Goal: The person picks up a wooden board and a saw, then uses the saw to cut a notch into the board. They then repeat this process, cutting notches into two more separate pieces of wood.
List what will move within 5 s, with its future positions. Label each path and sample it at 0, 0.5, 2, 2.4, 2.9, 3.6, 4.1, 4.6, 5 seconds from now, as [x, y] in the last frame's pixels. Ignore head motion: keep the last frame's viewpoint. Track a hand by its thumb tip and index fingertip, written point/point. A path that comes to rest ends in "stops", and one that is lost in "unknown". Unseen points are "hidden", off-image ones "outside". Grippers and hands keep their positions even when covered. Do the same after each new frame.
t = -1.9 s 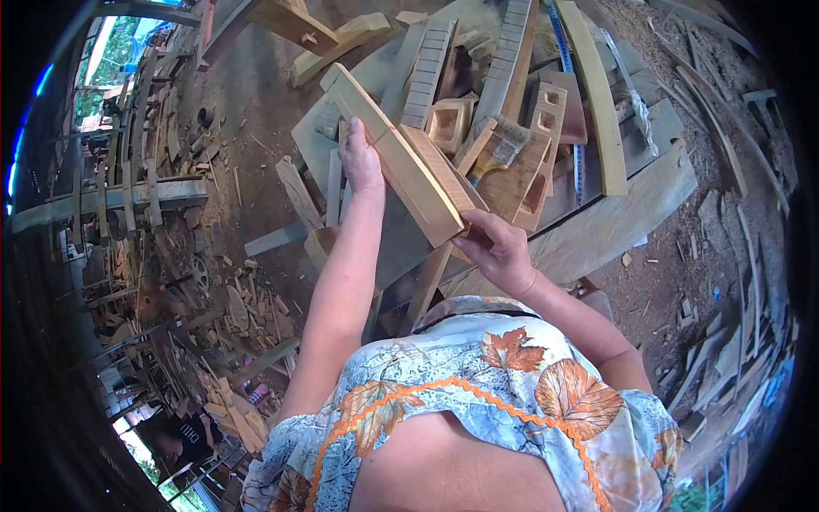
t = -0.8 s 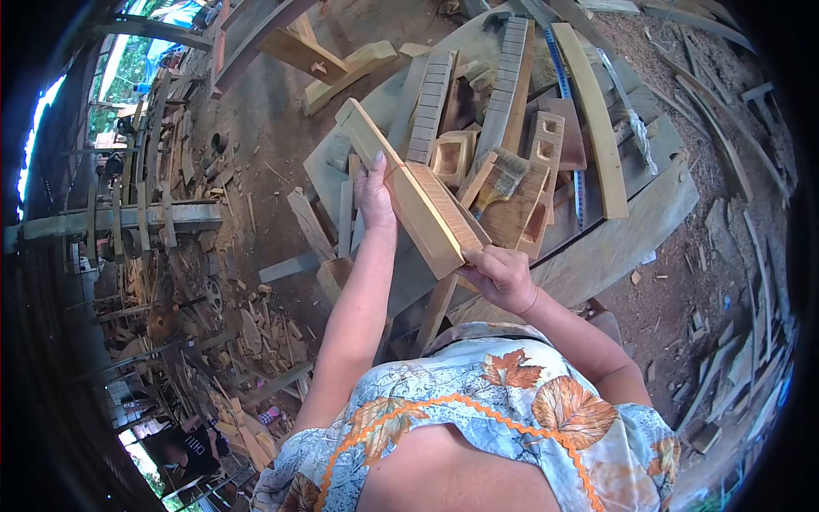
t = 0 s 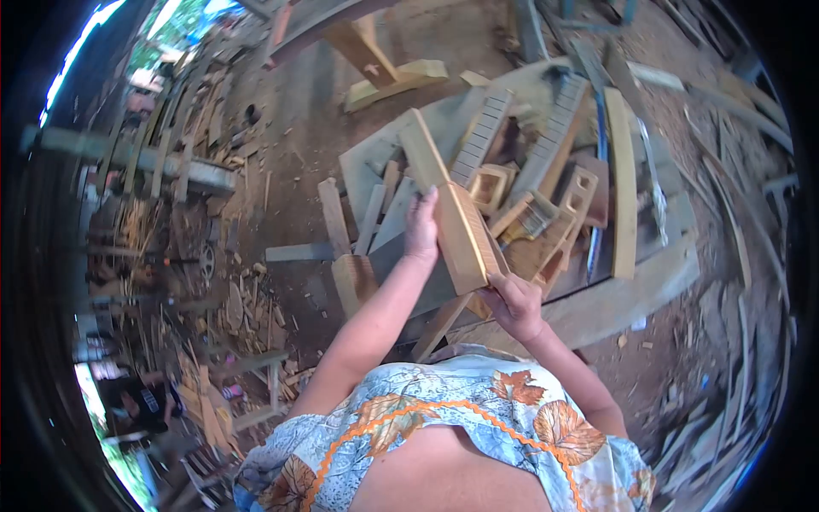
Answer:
long light wooden board with cut marks: [447, 205] [435, 205] [269, 374] [265, 386] [271, 367] [324, 281] [417, 234] [463, 242] [444, 253]
small flat-topped wooden stool: [394, 266] [394, 266] [386, 281] [352, 272] [330, 285] [656, 416] [591, 433] [562, 427] [556, 421]
left hand: [432, 188]/[439, 186] [423, 187]/[433, 192] [268, 380]/[271, 374] [262, 389]/[265, 384] [266, 369]/[267, 366] [303, 282]/[314, 275] [405, 218]/[420, 222] [459, 220]/[468, 226] [438, 232]/[450, 237]
right hand: [482, 292]/[488, 279] [486, 287]/[486, 275] [433, 302]/[401, 283] [390, 276]/[384, 274] [373, 285]/[369, 284] [678, 429]/[679, 422] [603, 447]/[597, 441] [572, 444]/[563, 435] [565, 439]/[548, 435]

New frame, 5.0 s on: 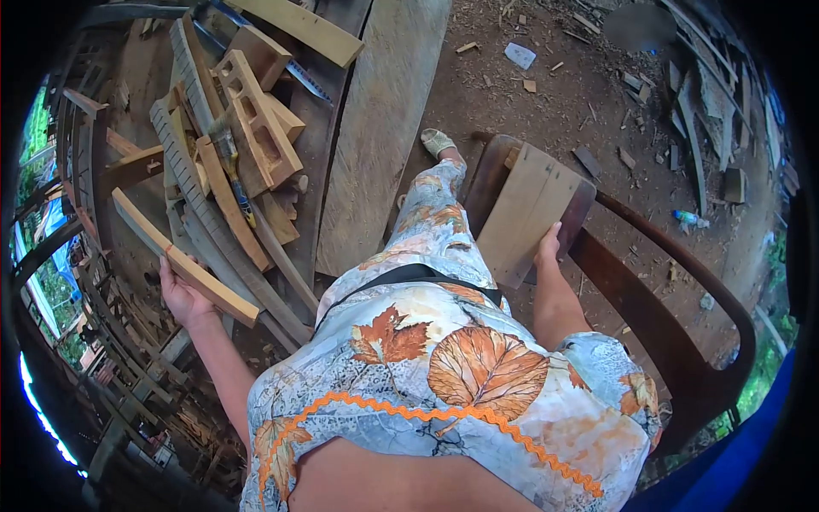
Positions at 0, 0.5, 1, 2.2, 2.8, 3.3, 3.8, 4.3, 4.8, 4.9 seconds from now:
long light wooden board with cut marks: [182, 260] [198, 246] [208, 262] [302, 209] [340, 190] [341, 194] [345, 199] stops
small flat-topped wooden stool: [527, 215] [528, 204] [524, 184] hidden hidden hidden hidden hidden hidden hidden
narrow hand saw with cloth-wrapped handle: outside outside outside outside outside outside outside outside [427, 3] [417, 6]
left hand: [161, 260]/[170, 251] [179, 249]/[189, 239] [198, 270]/[199, 259] [324, 244]/[289, 226] [352, 211]/[325, 187] [357, 211]/[326, 191] [362, 214]/[330, 195] [363, 210]/[331, 193] [367, 204]/[333, 196] [368, 205]/[334, 197]
right hand: [558, 221]/[544, 231] [553, 217]/[540, 232] [494, 105]/[503, 109] [372, 41]/[361, 18] [373, 43]/[361, 21] [369, 45]/[365, 24] outside outside [439, 34]/[442, 32] [427, 50]/[430, 41]

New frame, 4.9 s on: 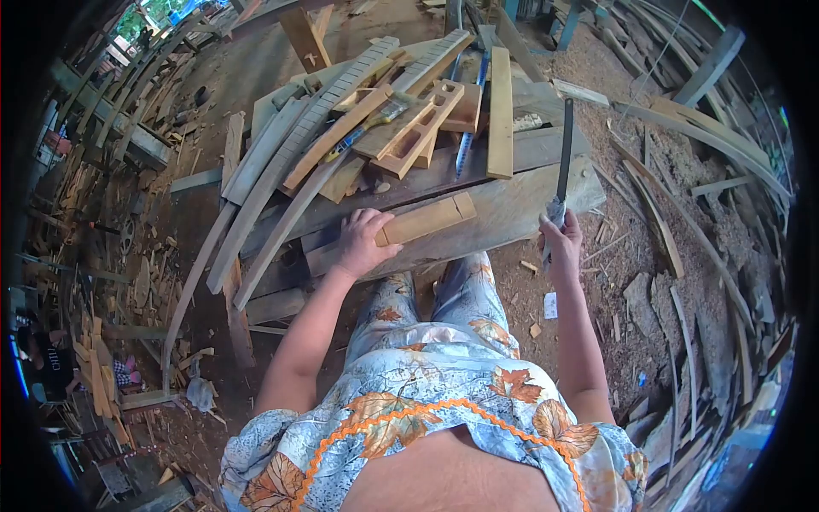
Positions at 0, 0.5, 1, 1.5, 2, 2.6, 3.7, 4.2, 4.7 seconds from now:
long light wooden board with cut marks: [397, 230] [393, 230] [389, 231] [392, 230] [395, 229] [392, 230] [363, 246] [431, 227] [463, 205]
narrow hand saw with cloth-wrapped handle: [561, 195] [510, 122] [484, 99] [441, 83] [456, 117] [474, 95] [488, 228] [543, 227] [526, 221]
short flat brown wooden block: hidden hidden hidden [400, 148] [431, 150] [437, 148] [449, 220] [449, 236] [449, 236]
left hand: [397, 249]/[391, 217] [396, 249]/[388, 218] [394, 249]/[386, 219] [396, 249]/[388, 218] [396, 248]/[388, 218] [395, 250]/[388, 220] [359, 276]/[341, 246] [427, 249]/[422, 209] [459, 226]/[454, 180]
right hand: [543, 216]/[549, 214] [486, 139]/[494, 132] [464, 118]/[479, 115] [416, 102]/[423, 102] [434, 135]/[439, 129] [446, 117]/[453, 116] [447, 248]/[457, 243] [512, 251]/[513, 257] [515, 268]/[520, 254]

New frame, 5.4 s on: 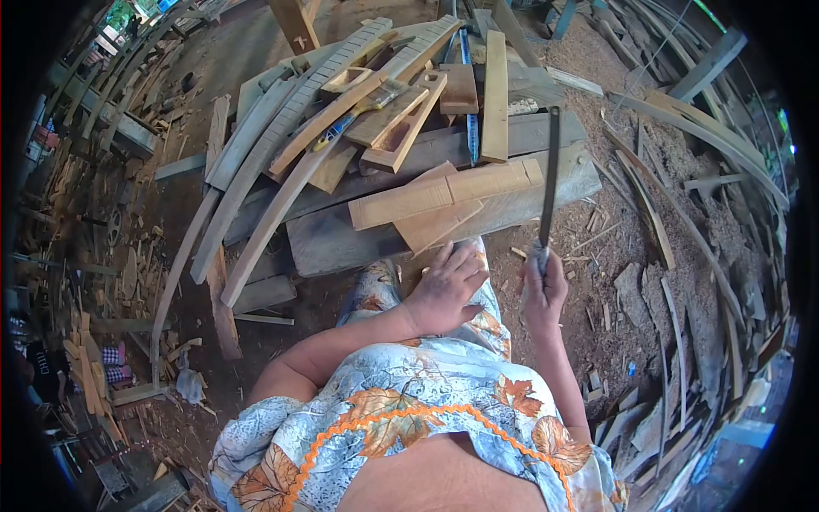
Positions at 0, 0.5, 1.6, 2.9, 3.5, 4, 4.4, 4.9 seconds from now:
narrow hand saw with cloth-wrapped handle: [546, 220] [563, 232] [463, 208] [464, 222] [462, 213] [458, 202] [457, 202] [462, 212]
left hand: [481, 310]/[485, 276] [406, 287]/[400, 267] [449, 207]/[442, 173] [446, 206]/[441, 172] [447, 207]/[444, 168] [446, 207]/[444, 170] stops
right hand: [531, 260]/[531, 250] [548, 264]/[547, 257] [476, 255]/[483, 254] [469, 263]/[478, 263] [472, 265]/[479, 265] [469, 252]/[475, 251] [470, 251]/[476, 250] [474, 262]/[479, 261]

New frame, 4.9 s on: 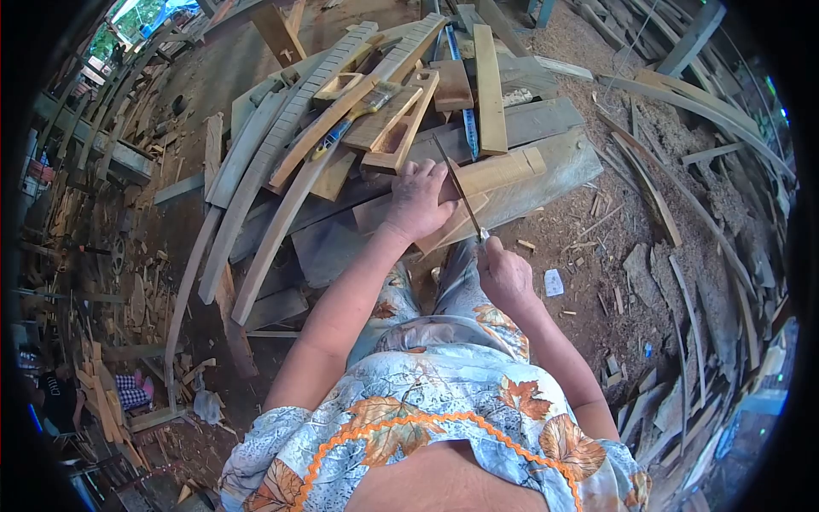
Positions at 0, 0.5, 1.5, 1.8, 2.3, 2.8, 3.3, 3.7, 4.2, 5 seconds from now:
right hand: [485, 256]/[490, 255] [485, 255]/[491, 255] [478, 244]/[485, 246] [481, 246]/[488, 245] [472, 243]/[479, 241] [472, 245]/[480, 246] [475, 244]/[483, 248] [473, 242]/[478, 237] [477, 238]/[488, 240] [477, 247]/[487, 247]

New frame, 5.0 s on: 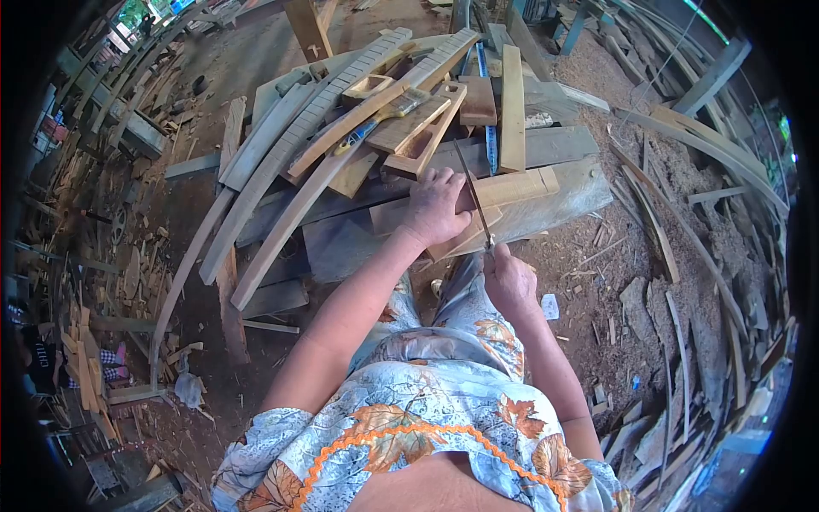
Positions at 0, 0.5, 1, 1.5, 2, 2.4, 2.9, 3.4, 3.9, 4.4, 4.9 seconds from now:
right hand: [488, 258]/[497, 260] [494, 260]/[494, 261] [486, 259]/[495, 261] [484, 252]/[490, 257] [475, 243]/[480, 241] [477, 240]/[480, 232] [494, 250]/[501, 251] [493, 263]/[500, 263] [492, 260]/[499, 262] [495, 267]/[501, 267] [496, 270]/[503, 271]

